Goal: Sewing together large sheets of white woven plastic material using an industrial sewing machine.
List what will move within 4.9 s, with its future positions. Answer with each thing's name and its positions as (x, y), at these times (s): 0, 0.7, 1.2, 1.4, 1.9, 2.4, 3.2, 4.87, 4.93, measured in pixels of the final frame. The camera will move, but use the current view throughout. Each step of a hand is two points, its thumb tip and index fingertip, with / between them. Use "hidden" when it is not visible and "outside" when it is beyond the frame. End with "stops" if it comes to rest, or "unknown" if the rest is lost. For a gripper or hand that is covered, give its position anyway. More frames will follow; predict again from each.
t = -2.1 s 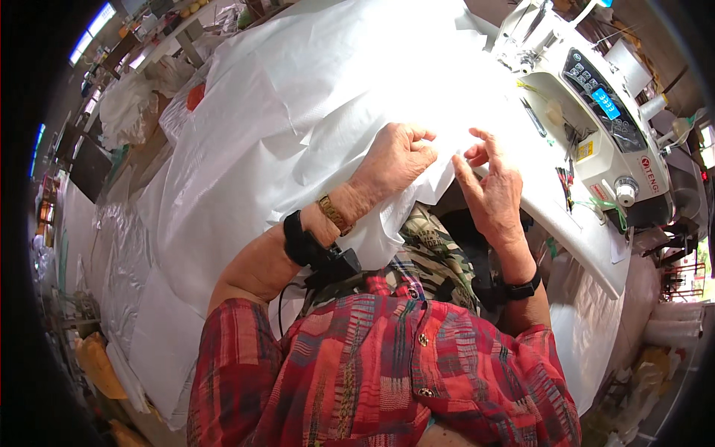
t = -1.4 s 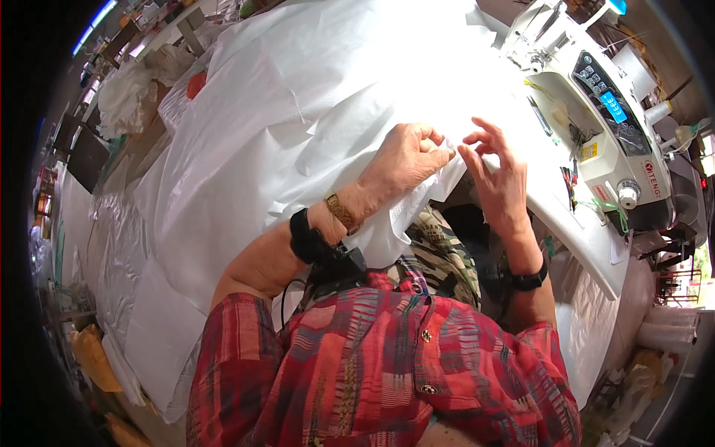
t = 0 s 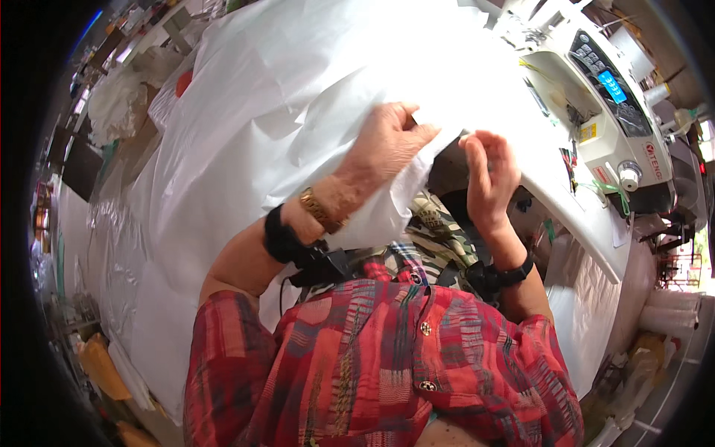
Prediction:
large white woven plastic sheet: (296, 123) (299, 108) (280, 142) (283, 151) (277, 172) (277, 183) (270, 183) (274, 179) (275, 177)
left hand: (440, 129)/(446, 129) (408, 173)/(403, 169) (437, 225)/(434, 213) (445, 232)/(454, 196) (410, 157)/(420, 156) (408, 162)/(419, 166) (414, 160)/(416, 173) (407, 157)/(424, 174) (415, 165)/(433, 186)
right hand: (469, 140)/(471, 132) (399, 182)/(396, 177) (434, 167)/(432, 160) (434, 172)/(433, 158) (436, 175)/(433, 164) (439, 169)/(429, 153) (443, 175)/(433, 164) (427, 166)/(423, 157) (428, 168)/(424, 157)

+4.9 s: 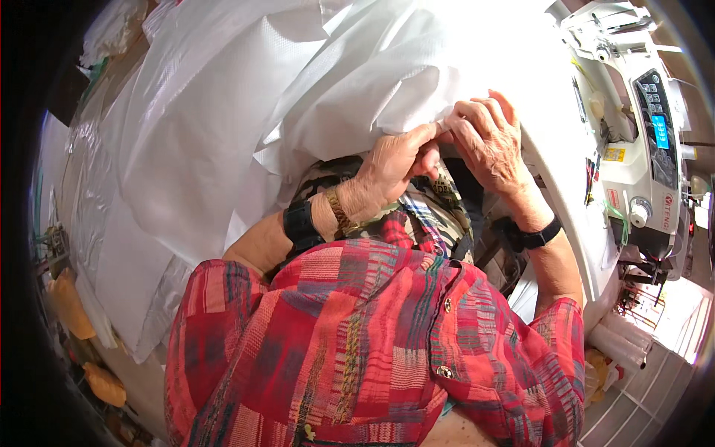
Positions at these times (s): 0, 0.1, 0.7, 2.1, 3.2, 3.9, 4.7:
large white woven plastic sheet: (263, 112) (264, 109) (280, 87) (333, 22) outside outside outside
left hand: (433, 117)/(448, 141) (444, 131)/(456, 160) (446, 130)/(454, 119) (439, 119)/(455, 109) (488, 111)/(495, 114) (512, 70)/(527, 70) (525, 65)/(525, 61)
right hand: (452, 134)/(451, 122) (453, 136)/(452, 123) (465, 131)/(466, 127) (515, 83)/(525, 82) (525, 68)/(535, 65) (521, 65)/(529, 56) (534, 69)/(531, 59)

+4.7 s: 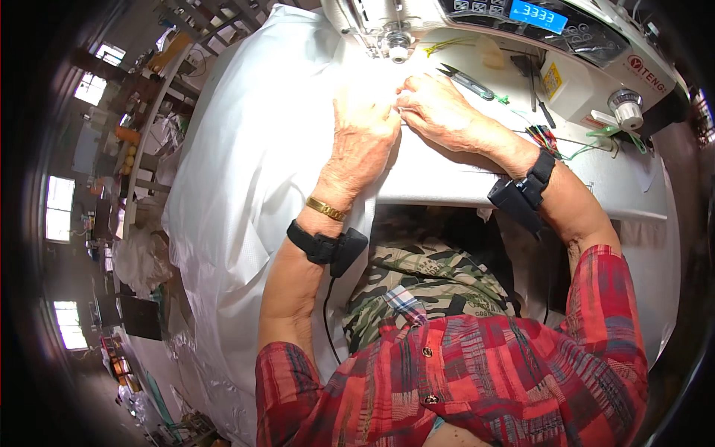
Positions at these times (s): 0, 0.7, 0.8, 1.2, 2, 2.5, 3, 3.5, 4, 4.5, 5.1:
large white woven plastic sheet: (257, 173) (256, 177) (257, 180) (260, 169) (274, 187) (236, 185) (253, 167) (246, 158) (241, 168) stops
left hand: (393, 125)/(391, 120) (386, 121)/(392, 106) (386, 125)/(396, 102) (387, 131)/(385, 125) (380, 262)/(375, 246) (284, 275)/(278, 267) (388, 187)/(396, 164) (370, 131)/(374, 129) (368, 117)/(366, 116) (379, 117)/(377, 113) (379, 121)/(377, 116)

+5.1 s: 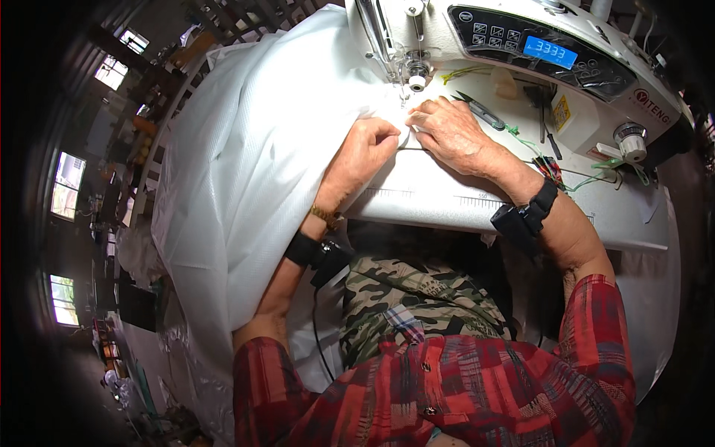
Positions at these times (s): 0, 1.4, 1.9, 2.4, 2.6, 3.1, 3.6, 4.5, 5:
large white woven plastic sheet: (257, 179) (262, 161) (267, 165) (249, 179) (250, 183) (246, 185) (247, 185) (250, 200) (248, 184)
dark thread snips: (483, 112) (483, 112) (483, 112) (483, 112) (483, 112) (470, 102) (426, 112) (398, 118) (414, 144)
left hand: (394, 144)/(393, 140) (395, 131)/(397, 127) (398, 153)/(402, 146) (390, 121)/(388, 120) (387, 108)/(382, 107) (349, 101)/(344, 93) (351, 106)/(349, 99) (365, 121)/(365, 115) (361, 119)/(362, 117)
right hand: (421, 134)/(412, 127) (425, 90)/(421, 86) (424, 88)/(420, 85) (430, 95)/(428, 93) (434, 97)/(436, 90) (468, 113)/(485, 102) (450, 118)/(457, 119) (415, 120)/(419, 108) (421, 143)/(417, 127)

